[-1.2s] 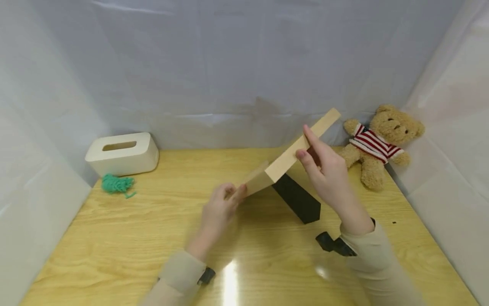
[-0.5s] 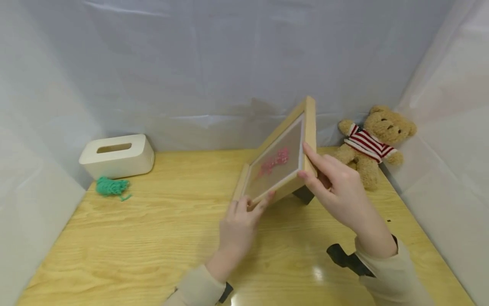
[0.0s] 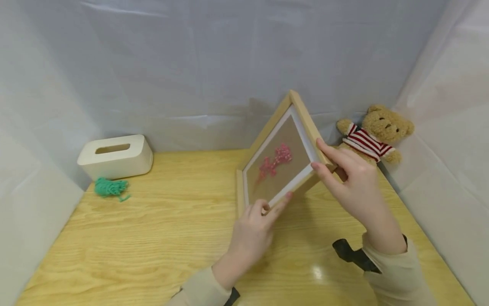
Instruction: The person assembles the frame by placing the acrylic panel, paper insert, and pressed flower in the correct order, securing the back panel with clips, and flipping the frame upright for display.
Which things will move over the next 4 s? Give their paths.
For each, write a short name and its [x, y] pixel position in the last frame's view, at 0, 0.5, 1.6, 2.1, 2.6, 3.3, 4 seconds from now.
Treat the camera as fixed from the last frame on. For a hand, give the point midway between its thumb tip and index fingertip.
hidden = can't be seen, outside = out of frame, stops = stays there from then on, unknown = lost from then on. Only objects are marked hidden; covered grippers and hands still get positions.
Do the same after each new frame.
wooden picture frame with pink pressed flower: [278, 162] [276, 164] [257, 165] [254, 161] [257, 154] [257, 155] hidden
left hand: [272, 203] [289, 218] [206, 160] [203, 165] [206, 161] [207, 161] unknown
right hand: [307, 154] [324, 140] [298, 110] [296, 137] [296, 150] [295, 152] unknown

